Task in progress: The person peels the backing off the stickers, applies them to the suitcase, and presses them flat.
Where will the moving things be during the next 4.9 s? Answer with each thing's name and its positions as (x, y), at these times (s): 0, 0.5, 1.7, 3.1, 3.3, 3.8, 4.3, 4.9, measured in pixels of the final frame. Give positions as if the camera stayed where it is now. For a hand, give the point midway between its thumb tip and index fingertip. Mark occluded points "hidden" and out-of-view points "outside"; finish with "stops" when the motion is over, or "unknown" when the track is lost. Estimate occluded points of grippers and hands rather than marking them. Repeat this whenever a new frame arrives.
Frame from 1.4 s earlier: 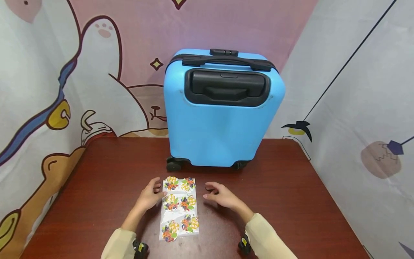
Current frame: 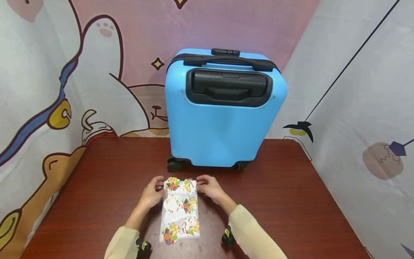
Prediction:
colorful fruit sticker: (173, 183) (173, 182) (177, 178) (185, 181) (185, 181) (185, 180) (189, 182) (191, 181)
left hand: (168, 184) (170, 181) (173, 176) (182, 178) (181, 178) (175, 177) (167, 176) (164, 178)
right hand: (200, 184) (202, 182) (208, 177) (195, 179) (195, 180) (196, 180) (200, 182) (202, 181)

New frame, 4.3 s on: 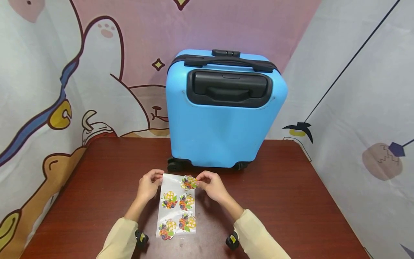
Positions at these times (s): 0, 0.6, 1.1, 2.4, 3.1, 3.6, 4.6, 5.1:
colorful fruit sticker: (189, 182) (192, 182) (190, 179) (194, 150) (191, 134) (190, 123) (190, 116) (190, 115)
left hand: (167, 176) (165, 178) (185, 176) (189, 150) (187, 134) (185, 122) (185, 113) (184, 112)
right hand: (200, 182) (202, 181) (201, 178) (204, 149) (203, 132) (203, 121) (203, 114) (204, 113)

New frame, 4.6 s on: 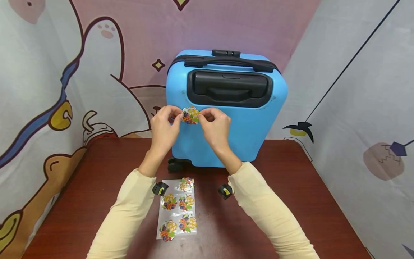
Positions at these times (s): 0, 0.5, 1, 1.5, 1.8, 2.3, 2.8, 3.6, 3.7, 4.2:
right hand: (203, 114) (204, 113) (204, 113) (206, 114) (209, 114) (201, 114) (196, 117) (194, 114) (194, 115) (193, 126)

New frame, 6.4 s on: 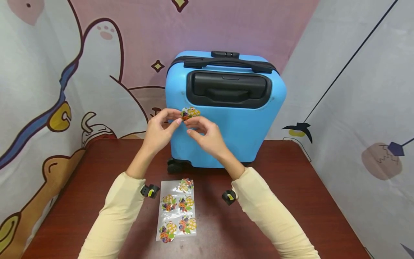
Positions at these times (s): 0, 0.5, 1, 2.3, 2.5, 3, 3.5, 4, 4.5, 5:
white sticker backing sheet: (177, 209) (177, 209) (177, 209) (177, 209) (177, 209) (177, 209) (177, 210) (177, 208) (178, 202) (178, 200)
colorful fruit sticker: (186, 186) (186, 186) (186, 186) (186, 186) (186, 186) (186, 185) (186, 186) (190, 184) (191, 180) (191, 178)
left hand: (185, 116) (185, 116) (184, 116) (163, 175) (163, 182) (165, 186) (166, 186) (167, 180) (167, 174) (168, 174)
right hand: (191, 126) (202, 125) (202, 127) (199, 184) (199, 185) (196, 186) (197, 186) (199, 183) (200, 179) (199, 177)

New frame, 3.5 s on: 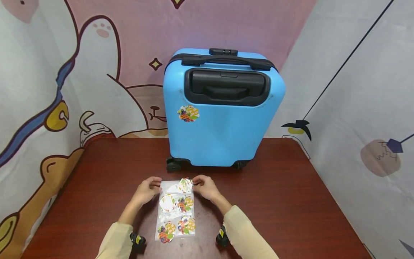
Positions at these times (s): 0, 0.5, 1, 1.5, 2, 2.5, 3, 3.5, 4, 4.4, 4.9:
white sticker backing sheet: (176, 209) (176, 207) (176, 201) (177, 199) (177, 198) (177, 196) (175, 195) (174, 198) stops
colorful fruit sticker: (185, 185) (188, 182) (190, 179) stops
left hand: (165, 185) (166, 179) (166, 173) (167, 173) (169, 172) (169, 172) (168, 172) (163, 173) (161, 176) (172, 175) (185, 179)
right hand: (196, 185) (198, 181) (199, 178) (198, 176) (196, 172) (195, 174) (196, 175) stops

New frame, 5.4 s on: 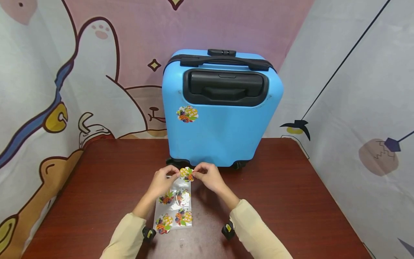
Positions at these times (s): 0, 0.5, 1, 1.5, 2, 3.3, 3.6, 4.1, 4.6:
colorful fruit sticker: (187, 174) (187, 155) (188, 142) (187, 135) (186, 133) stops
left hand: (183, 174) (183, 154) (185, 140) (183, 134) (182, 131) stops
right hand: (197, 174) (198, 155) (200, 142) (198, 135) stops

